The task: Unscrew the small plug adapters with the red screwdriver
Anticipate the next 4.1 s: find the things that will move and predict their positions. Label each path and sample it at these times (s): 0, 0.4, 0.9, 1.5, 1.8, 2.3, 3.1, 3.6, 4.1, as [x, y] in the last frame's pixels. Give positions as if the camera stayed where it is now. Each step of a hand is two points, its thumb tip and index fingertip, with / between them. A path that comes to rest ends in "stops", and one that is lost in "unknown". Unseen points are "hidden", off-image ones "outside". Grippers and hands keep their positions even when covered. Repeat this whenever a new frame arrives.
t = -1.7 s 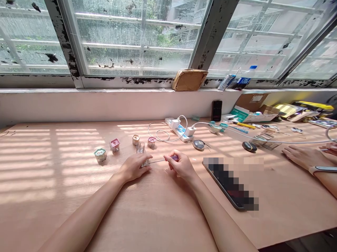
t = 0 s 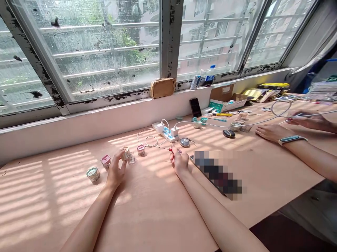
red and purple handled screwdriver: [171, 150] [169, 150] [169, 150] [167, 151] [167, 151] [167, 152] [152, 166] [152, 163] [153, 167]
white and olive plug adapter: [127, 154] [129, 158] [132, 161] stops
mint green plug adapter: [93, 174] [93, 174] [93, 174] [93, 174] [93, 174] [93, 174] [93, 176] [106, 176] [120, 184]
left hand: [126, 160]/[125, 151] [129, 156]/[130, 148] [135, 161]/[135, 154] [136, 165]/[138, 155] [135, 164]/[134, 154] [137, 166]/[134, 158] [100, 173]/[96, 166] [108, 176]/[109, 171] [125, 185]/[127, 183]
right hand: [171, 144]/[172, 150] [171, 144]/[171, 150] [170, 145]/[172, 152] [168, 146]/[169, 152] [168, 146]/[169, 152] [167, 146]/[169, 152] [151, 166]/[151, 166] [149, 163]/[150, 163] [150, 166]/[153, 167]

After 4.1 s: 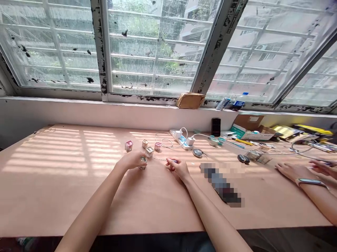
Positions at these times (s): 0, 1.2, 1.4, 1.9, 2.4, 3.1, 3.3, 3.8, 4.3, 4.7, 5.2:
red and purple handled screwdriver: [170, 160] [150, 171] [147, 162] [156, 153] [156, 155] stops
mint green plug adapter: [143, 162] [131, 154] [132, 152] [139, 162] [141, 173] [141, 173] [141, 173] [137, 165] [133, 160] [135, 163] [137, 167]
clear plastic adapter shell: hidden [147, 168] [147, 168] [147, 168] [147, 168] [145, 167] [147, 166] [152, 167] [150, 166] [153, 159] [156, 157]
left hand: [146, 165]/[147, 165] [134, 156]/[133, 152] [134, 154]/[135, 154] [140, 164]/[138, 163] [143, 177]/[142, 173] [139, 183]/[145, 170] [139, 182]/[144, 170] [136, 170]/[137, 164] [137, 161]/[135, 162] [135, 159]/[133, 161] [135, 166]/[139, 165]
right hand: [167, 158]/[167, 161] [152, 170]/[153, 173] [153, 163]/[154, 168] [161, 157]/[161, 158] [157, 162]/[154, 161] [148, 168]/[144, 161] [150, 167]/[147, 160] [152, 168]/[149, 161] [151, 166]/[147, 159] [154, 162]/[153, 157] [156, 161]/[155, 155]

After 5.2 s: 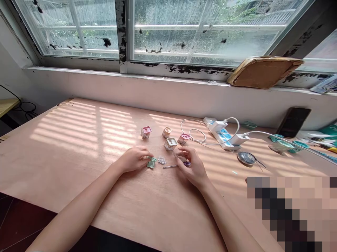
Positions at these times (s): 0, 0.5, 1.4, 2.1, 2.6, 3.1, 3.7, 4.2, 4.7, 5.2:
mint green plug adapter: [151, 163] [148, 158] [150, 161] [150, 160] [152, 159] [156, 166] [158, 168] [158, 169] [157, 162] [154, 157]
small white adapter insert: [161, 160] [161, 160] hidden [159, 179] [162, 175] [163, 168] [164, 169] [164, 169] hidden hidden
left hand: [149, 159]/[155, 158] [149, 163]/[151, 151] [150, 164]/[155, 157] [150, 164]/[152, 157] [152, 163]/[154, 157] [157, 172]/[158, 165] [160, 174]/[160, 165] [161, 176]/[162, 166] [159, 167]/[156, 159] [154, 160]/[155, 154]
right hand: [178, 157]/[178, 150] [178, 156]/[180, 156] [167, 162]/[159, 158] [162, 172]/[161, 178] [163, 177]/[159, 172] [165, 172]/[160, 161] [163, 171]/[158, 162] [162, 171]/[161, 166] [165, 172]/[162, 159] [187, 162]/[181, 161]

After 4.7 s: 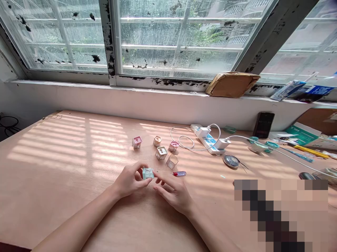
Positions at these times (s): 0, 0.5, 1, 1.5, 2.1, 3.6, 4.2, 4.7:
red and purple handled screwdriver: [176, 174] [175, 174] [174, 177] [169, 168] [177, 169] [174, 168] stops
mint green plug adapter: [148, 174] [145, 169] [145, 170] [143, 166] [143, 166] [146, 170] [149, 174] [149, 174]
left hand: [150, 179]/[147, 170] [146, 172]/[145, 166] [145, 173]/[145, 170] [144, 170]/[146, 166] [144, 169]/[145, 164] [147, 174]/[148, 170] [150, 179]/[152, 172] [150, 179]/[151, 174]
right hand: [156, 184]/[152, 171] [178, 171]/[171, 170] [176, 175]/[175, 178] [170, 169]/[168, 171] [174, 167]/[175, 168] [177, 160]/[176, 168] stops

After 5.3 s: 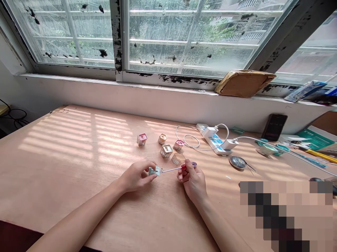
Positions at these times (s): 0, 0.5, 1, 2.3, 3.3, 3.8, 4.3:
red and purple handled screwdriver: [183, 167] [181, 168] [176, 169] [174, 168] [173, 167] stops
mint green plug adapter: [154, 171] [151, 164] [149, 165] [149, 161] [152, 166] stops
left hand: [155, 176]/[156, 173] [147, 170]/[159, 169] [147, 167]/[155, 160] [148, 165]/[151, 156] [152, 171]/[154, 162] stops
right hand: [186, 159]/[185, 167] [183, 159]/[183, 168] [176, 163]/[177, 168] [173, 163]/[174, 166] [172, 164]/[173, 166] stops

